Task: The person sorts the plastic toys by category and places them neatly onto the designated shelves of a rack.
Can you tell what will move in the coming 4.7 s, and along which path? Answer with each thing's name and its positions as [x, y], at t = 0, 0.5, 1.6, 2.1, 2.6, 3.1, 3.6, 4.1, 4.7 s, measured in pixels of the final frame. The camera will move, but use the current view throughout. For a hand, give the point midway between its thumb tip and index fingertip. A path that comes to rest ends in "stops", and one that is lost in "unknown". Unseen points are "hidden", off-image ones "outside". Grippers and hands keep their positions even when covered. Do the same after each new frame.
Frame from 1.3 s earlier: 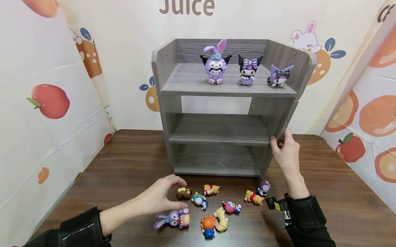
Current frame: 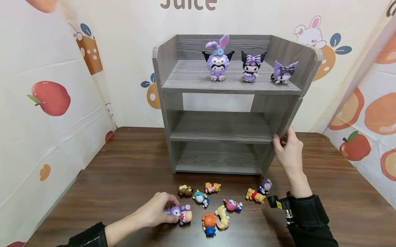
purple rabbit figure with cake: [177, 213] [177, 206] [178, 204] [179, 205] [183, 188] [186, 148] [188, 90] [185, 63] [184, 63]
left hand: [178, 217] [172, 209] [181, 206] [180, 206] [185, 189] [189, 150] [191, 95] [186, 59] [185, 54]

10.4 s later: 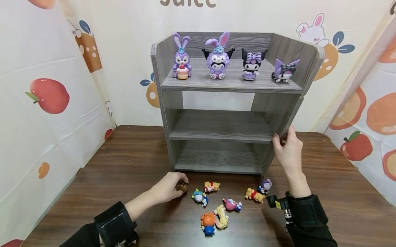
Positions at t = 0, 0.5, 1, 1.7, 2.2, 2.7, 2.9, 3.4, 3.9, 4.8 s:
small brown owl figure: [182, 187] [174, 189] [174, 192] [173, 186] [172, 186] [173, 188] [174, 188] [180, 170] [185, 140] [185, 124]
left hand: [184, 190] [174, 190] [173, 195] [175, 190] [176, 190] [173, 191] [174, 189] [182, 171] [186, 140] [184, 121]

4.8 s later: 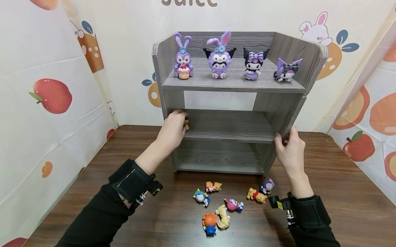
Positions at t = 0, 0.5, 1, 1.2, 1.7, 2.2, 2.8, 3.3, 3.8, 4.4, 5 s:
small yellow bear figure in red shirt: [213, 187] [213, 187] [213, 187] [213, 187] [213, 187] [219, 189] [216, 185] [214, 182] [204, 181] stops
left hand: [185, 121] [187, 120] [196, 127] [204, 139] [220, 177] [218, 191] [218, 192] [216, 185] [207, 185] [207, 184] [207, 181]

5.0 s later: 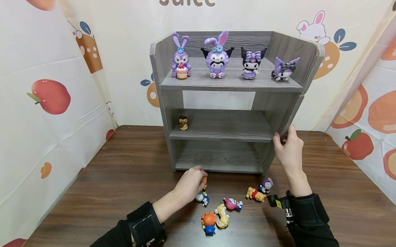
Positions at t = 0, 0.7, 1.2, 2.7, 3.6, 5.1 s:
small yellow bear figure in red shirt: [204, 183] [211, 151] [211, 127] [212, 119] [210, 123] [210, 123]
left hand: [206, 181] [214, 149] [213, 124] [215, 116] [170, 123] [170, 127]
right hand: [282, 129] [282, 129] [282, 129] [282, 129] [282, 129] [300, 118]

